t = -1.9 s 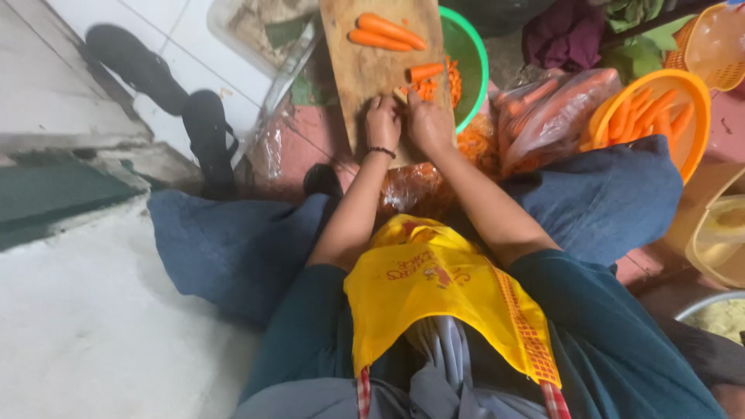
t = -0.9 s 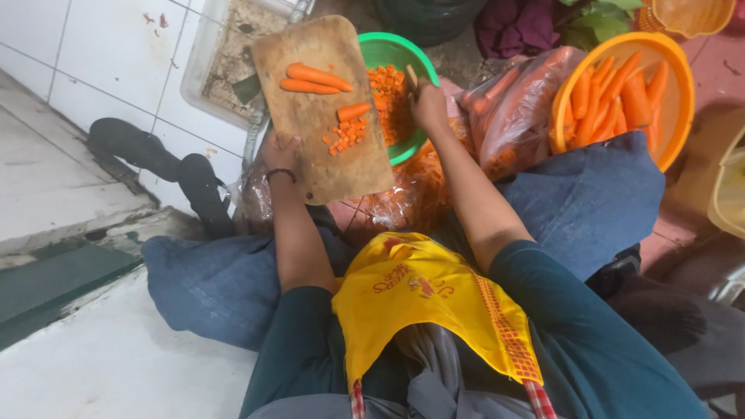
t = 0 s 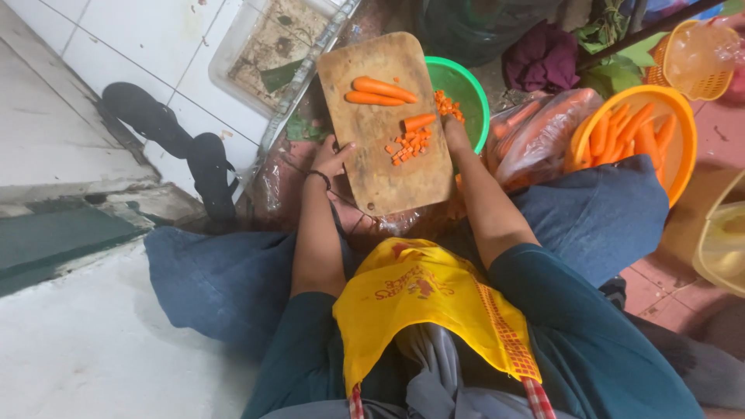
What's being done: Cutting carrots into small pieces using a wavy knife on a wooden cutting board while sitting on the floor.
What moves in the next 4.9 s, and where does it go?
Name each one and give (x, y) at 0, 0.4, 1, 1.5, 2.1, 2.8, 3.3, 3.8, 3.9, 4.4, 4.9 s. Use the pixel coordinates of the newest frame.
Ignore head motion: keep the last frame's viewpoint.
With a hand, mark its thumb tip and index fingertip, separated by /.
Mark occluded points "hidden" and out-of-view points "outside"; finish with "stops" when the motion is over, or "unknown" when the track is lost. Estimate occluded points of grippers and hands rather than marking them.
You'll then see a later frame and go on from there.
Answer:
wavy knife with wooden handle: (438, 105) (431, 104) (407, 126) (389, 159) (398, 146) (390, 143) (417, 133) (398, 140) stops
thick peeled carrot: (384, 90) (383, 85) (368, 97) stops
short carrot strips: hidden hidden (385, 135) (365, 152) (386, 153) stops
left hand: (355, 145)/(344, 140) (351, 144)/(340, 132) (384, 144)/(375, 126) (356, 149)/(358, 144) (383, 155)/(379, 147) (385, 155)/(385, 149) (385, 162)/(390, 147) (385, 163)/(384, 145) (386, 165)/(387, 145) (387, 164)/(386, 151) (386, 163)/(388, 152)
right hand: (432, 123)/(432, 120) (438, 112)/(436, 104) (409, 135)/(413, 127) (393, 171)/(399, 164) (404, 154)/(410, 149) (395, 151)/(400, 143) (418, 139)/(429, 131) (404, 153)/(411, 148) (403, 153)/(410, 147) (401, 152)/(407, 144) (403, 155)/(405, 149)

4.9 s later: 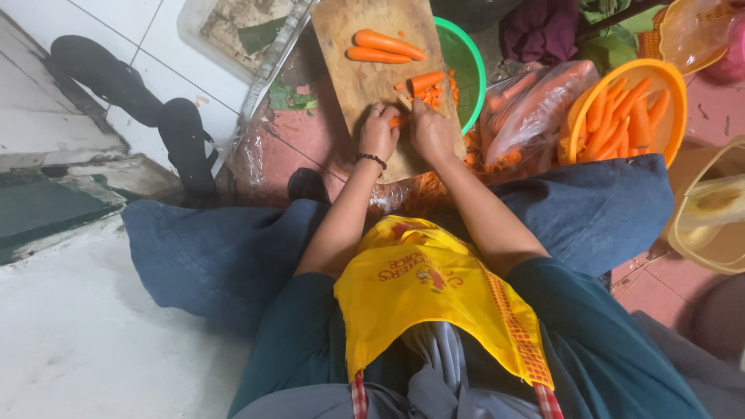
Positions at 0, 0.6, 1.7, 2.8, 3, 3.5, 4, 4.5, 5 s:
wavy knife with wooden handle: (407, 105) (401, 103) (400, 108) (407, 133) (420, 118) (411, 104) (408, 100) (398, 100) (420, 98)
slender peeled carrot: (377, 56) (377, 56) (377, 56) (373, 89) (371, 83) stops
thick carrot chunk: (427, 80) (427, 80) (427, 80) (430, 83) (411, 76) (392, 126) (398, 116) stops
left hand: (395, 127)/(398, 114) (389, 122)/(394, 110) (382, 111)/(382, 98) (415, 92)/(421, 73) (403, 84)/(403, 66) (388, 123)/(388, 107) (394, 110)/(391, 101) (393, 115)/(395, 110) (396, 115)/(391, 102)
right hand: (415, 118)/(418, 111) (410, 117)/(411, 105) (410, 120)/(409, 112) (412, 140)/(414, 128) (418, 126)/(424, 119) (408, 116)/(412, 104) (408, 103)/(420, 102) (406, 120)/(411, 106) (415, 111)/(428, 98)

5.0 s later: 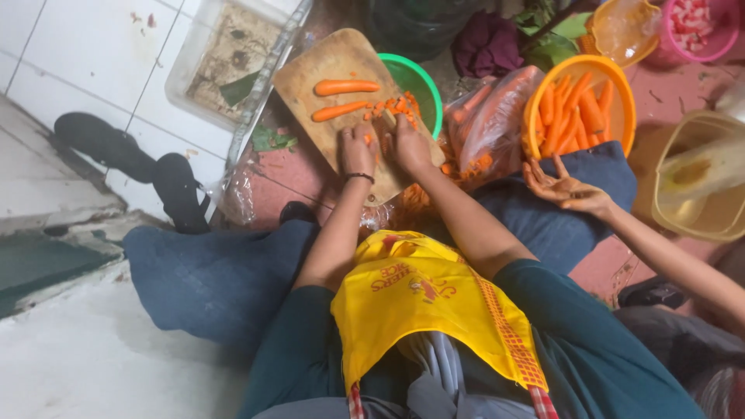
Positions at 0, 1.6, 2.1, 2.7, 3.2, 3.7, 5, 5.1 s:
wavy knife with wooden handle: (389, 122) (396, 147) (396, 147) (396, 147) (396, 147) (396, 147) (364, 128) (366, 124)
thick carrot chunk: (368, 140) (374, 147) (375, 148) (382, 151) (370, 148) (365, 145) hidden hidden
right hand: (389, 134)/(399, 120) (465, 12)/outside unknown

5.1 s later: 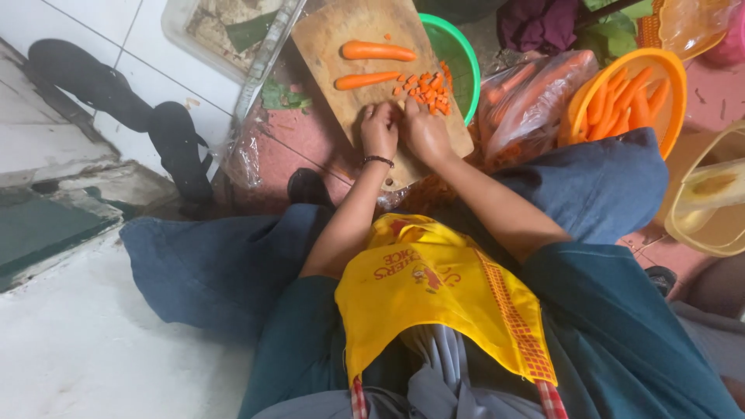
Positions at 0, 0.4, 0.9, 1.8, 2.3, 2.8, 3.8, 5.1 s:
wavy knife with wooden handle: (400, 107) (398, 110) (406, 111) (415, 110) (418, 108) (407, 114) (406, 111) (450, 92)
left hand: (392, 123)/(392, 114) (391, 124)/(391, 115) (393, 123)/(392, 113) (384, 133)/(387, 118) (392, 132)/(387, 125) (393, 133)/(390, 128) (398, 125)/(398, 120) (411, 112)/(417, 102)
right hand: (406, 121)/(410, 105) (401, 122)/(409, 107) (410, 118)/(420, 103) (419, 116)/(427, 111) (420, 117)/(428, 109) (416, 124)/(418, 112) (411, 122)/(417, 111) (447, 101)/(460, 90)

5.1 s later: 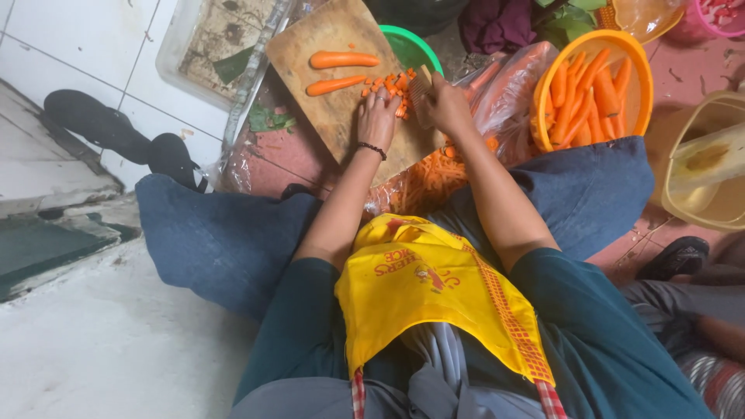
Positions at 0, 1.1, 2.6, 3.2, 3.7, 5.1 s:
wavy knife with wooden handle: (423, 86) (361, 132) (381, 108) (375, 108) (407, 84) (382, 99)
thick carrot chunk: hidden (333, 110) (381, 118) (382, 120) (383, 122) (375, 120)
left hand: (393, 111)/(397, 101) (335, 104)/(327, 95) (378, 118)/(373, 114) (376, 115)/(374, 111) (368, 117)/(383, 109) (374, 126)/(374, 116)
right hand: (424, 96)/(434, 85) (375, 133)/(375, 125) (385, 114)/(391, 104) (385, 114)/(387, 105) (408, 93)/(418, 80) (391, 112)/(395, 104)

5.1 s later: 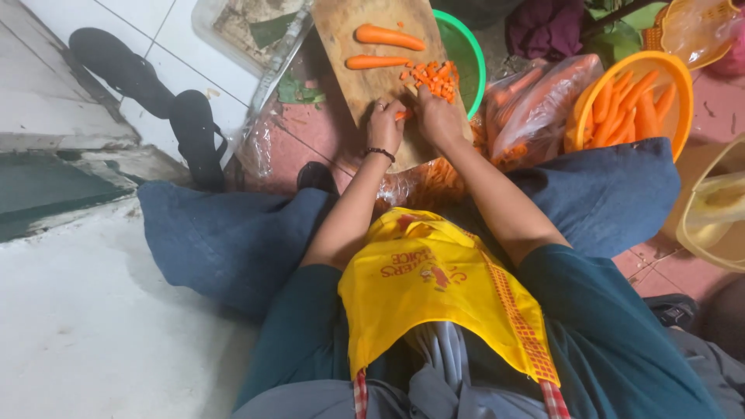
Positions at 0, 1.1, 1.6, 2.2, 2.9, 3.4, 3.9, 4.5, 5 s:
wavy knife with wooden handle: (412, 94) (408, 104) (461, 99) (492, 95) (455, 90) (431, 105) (422, 107) (421, 106) (481, 126)
slender peeled carrot: (376, 62) (376, 62) (376, 62) (376, 62) (370, 72) (379, 84) (396, 137) (400, 129) (383, 105)
pile of diced carrot: (432, 79) (432, 79) (444, 89) (471, 80) (461, 91) stops
left hand: (400, 120)/(402, 110) (402, 116)/(395, 103) (421, 108)/(394, 72) (459, 85)/(444, 51) (333, 84)/(342, 63) (374, 83)/(368, 64) (405, 128)/(408, 117) (375, 109)/(381, 102) (382, 108)/(382, 90)
right hand: (419, 108)/(424, 101) (418, 103)/(426, 91) (467, 92)/(461, 89) (515, 80)/(500, 71) (454, 101)/(465, 92) (441, 114)/(443, 105) (429, 118)/(437, 105) (428, 116)/(432, 106) (485, 139)/(475, 111)

